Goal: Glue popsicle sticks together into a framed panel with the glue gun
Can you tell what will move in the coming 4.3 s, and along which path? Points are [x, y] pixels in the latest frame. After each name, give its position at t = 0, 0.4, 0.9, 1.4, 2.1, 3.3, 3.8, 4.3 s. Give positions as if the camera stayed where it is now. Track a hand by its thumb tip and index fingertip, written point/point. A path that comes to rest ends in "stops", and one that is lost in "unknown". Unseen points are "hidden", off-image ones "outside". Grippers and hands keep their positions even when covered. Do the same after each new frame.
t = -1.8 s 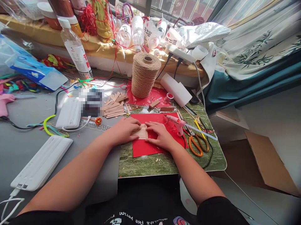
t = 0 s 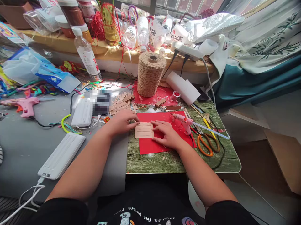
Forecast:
popsicle stick panel: [144, 130] [145, 130] [145, 130] [148, 130] [148, 130] [155, 120] [150, 115] [153, 122]
left hand: [140, 124]/[141, 124] [141, 131]/[143, 126] [140, 122]/[139, 124] [144, 129]/[149, 126] [145, 129]/[149, 125] [149, 121]/[146, 120] [144, 114]/[141, 115] [149, 120]/[145, 121]
right hand: [153, 140]/[152, 131] [153, 137]/[151, 129] [153, 137]/[151, 129] [153, 137]/[150, 129] [153, 138]/[151, 127] [164, 124]/[163, 124] [170, 119]/[166, 117] [163, 123]/[162, 123]

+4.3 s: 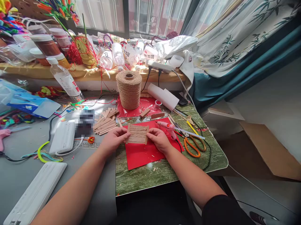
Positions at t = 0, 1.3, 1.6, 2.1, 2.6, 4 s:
left hand: [131, 134]/[130, 135] [126, 135]/[128, 135] [127, 137]/[131, 137] [130, 132]/[127, 126] [130, 132]/[128, 132] [132, 134]/[129, 135]

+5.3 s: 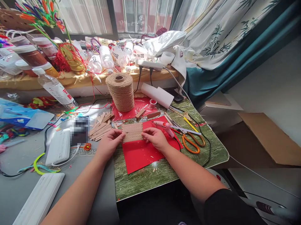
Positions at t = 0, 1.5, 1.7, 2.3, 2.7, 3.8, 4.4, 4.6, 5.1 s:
popsicle stick panel: [133, 133] [134, 131] [133, 133] [127, 130] [133, 134] [134, 152] [133, 153] [134, 153] [136, 155]
left hand: [125, 134]/[123, 134] [125, 135]/[124, 134] [123, 133]/[124, 133] [116, 129]/[116, 129] [124, 134]/[122, 134] [131, 142]/[129, 145] [131, 142]/[129, 145] [131, 142]/[129, 145] [134, 144]/[131, 147]
right hand: [142, 134]/[143, 132] [144, 133]/[144, 131] [143, 134]/[142, 134] [146, 129]/[145, 131] [143, 133]/[142, 131] [139, 142]/[135, 142] [138, 145]/[136, 144] [138, 145]/[136, 142] [139, 142]/[138, 143]

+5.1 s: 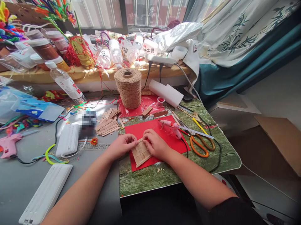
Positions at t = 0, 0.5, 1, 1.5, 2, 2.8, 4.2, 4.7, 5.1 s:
popsicle stick panel: [141, 153] [143, 143] [141, 138] [142, 137] [143, 142] [145, 142] [148, 141] [150, 142] [146, 143]
left hand: [140, 142]/[136, 144] [136, 137]/[134, 139] [135, 135]/[134, 134] [135, 136]/[133, 135] [110, 129]/[111, 124] [144, 134]/[146, 133] [140, 136]/[141, 135] [141, 138]/[142, 138] [135, 134]/[137, 134]
right hand: [145, 141]/[143, 142] [150, 132]/[148, 129] [149, 133]/[150, 127] [150, 132]/[151, 127] [149, 135]/[151, 132] [160, 164]/[154, 158] [139, 166]/[138, 157] [146, 160]/[143, 158] [144, 152]/[150, 133]

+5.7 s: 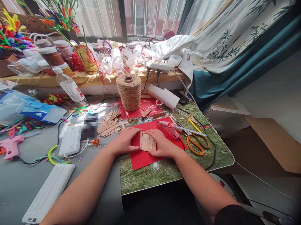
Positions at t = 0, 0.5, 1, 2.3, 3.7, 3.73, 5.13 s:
pink glue gun with long glue stick: [170, 127] [170, 127] [170, 127] [170, 127] [171, 127] [170, 127] [156, 133]
right hand: [152, 151]/[145, 132] [148, 151]/[145, 132] [148, 150]/[145, 132] [148, 150]/[146, 132] [165, 130]/[164, 129] [164, 131]/[164, 130] [149, 138]/[151, 141]

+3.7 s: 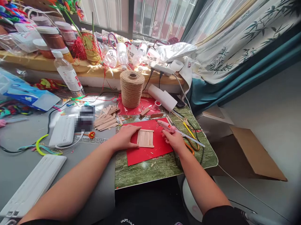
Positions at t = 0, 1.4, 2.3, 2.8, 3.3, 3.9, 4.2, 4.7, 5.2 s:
pink glue gun with long glue stick: [167, 127] [153, 131] [152, 131] [152, 131] [152, 131] [155, 131] [154, 140] [153, 148] [155, 148]
right hand: [162, 130]/[161, 130] [147, 135]/[148, 139] [147, 135]/[146, 136] unknown

